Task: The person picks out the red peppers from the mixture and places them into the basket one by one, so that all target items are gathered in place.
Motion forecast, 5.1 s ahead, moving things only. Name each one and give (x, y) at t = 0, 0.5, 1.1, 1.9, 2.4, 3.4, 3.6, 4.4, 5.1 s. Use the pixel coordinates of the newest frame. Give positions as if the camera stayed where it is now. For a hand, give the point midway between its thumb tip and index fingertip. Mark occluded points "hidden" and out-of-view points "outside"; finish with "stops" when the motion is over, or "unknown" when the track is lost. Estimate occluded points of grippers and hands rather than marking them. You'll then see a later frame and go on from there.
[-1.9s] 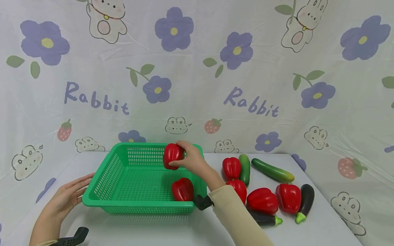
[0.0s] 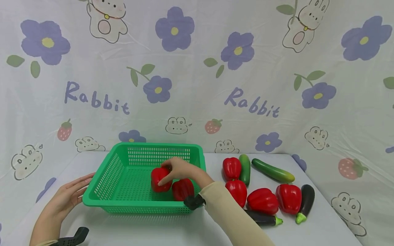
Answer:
red bell pepper: (161, 180) (161, 183) (161, 187) (161, 188) stops
right hand: (167, 170) (166, 173) (166, 176) (168, 179) (167, 174) (178, 159) (182, 156) (208, 148) (223, 154)

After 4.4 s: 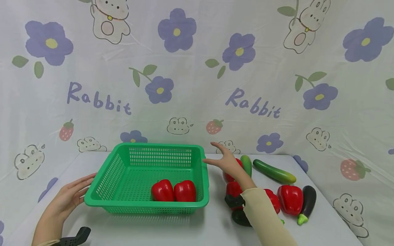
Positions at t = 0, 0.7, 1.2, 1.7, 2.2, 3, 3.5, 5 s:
red bell pepper: (232, 170) (232, 170) (232, 170) (232, 168) (233, 168) (234, 168) (231, 161) (200, 140)
right hand: (210, 148) (224, 154) (229, 158) (230, 161) (232, 162) (234, 163) (233, 156) (205, 138)

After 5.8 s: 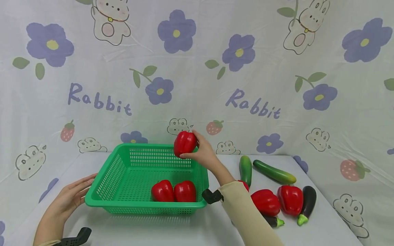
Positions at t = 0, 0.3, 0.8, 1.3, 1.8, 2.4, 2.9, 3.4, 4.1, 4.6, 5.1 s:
red bell pepper: (185, 144) (181, 147) (174, 151) (170, 156) (164, 158) (155, 165) (147, 171) (144, 175) (141, 181) (139, 187) (138, 190)
right hand: (191, 141) (187, 143) (182, 146) (177, 150) (171, 152) (163, 159) (156, 165) (152, 168) (150, 174) (149, 179) (150, 184)

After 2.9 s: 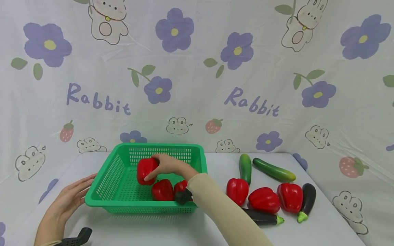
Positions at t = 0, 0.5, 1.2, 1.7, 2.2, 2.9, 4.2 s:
red bell pepper: (147, 171) (143, 174) (141, 180) (139, 186) (138, 189) stops
right hand: (156, 164) (152, 168) (150, 173) (148, 179) (149, 184) (150, 186) (160, 171)

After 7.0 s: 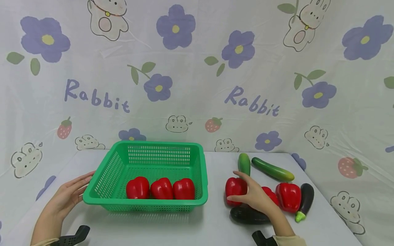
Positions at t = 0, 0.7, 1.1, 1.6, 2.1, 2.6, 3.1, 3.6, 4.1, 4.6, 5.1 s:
red bell pepper: (236, 191) (235, 191) (235, 191) (233, 187) (231, 179) (228, 168) (221, 158) (211, 149) (201, 145) (192, 144) (187, 148)
right hand: (232, 179) (234, 183) (235, 183) (233, 179) (232, 172) (229, 162) (224, 152) (215, 144) (206, 140) (197, 139) (192, 143)

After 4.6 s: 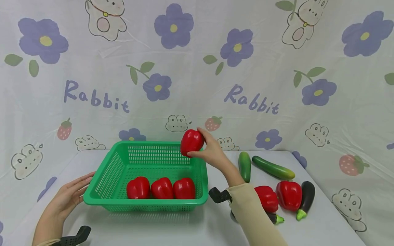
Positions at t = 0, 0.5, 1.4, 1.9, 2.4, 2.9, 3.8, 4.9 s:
red bell pepper: (192, 143) (187, 147) (182, 157) (182, 161) (183, 163) (183, 166) (183, 169) (183, 169)
right hand: (197, 139) (192, 142) (187, 151) (187, 155) (187, 157) (186, 160) (186, 164) (185, 156)

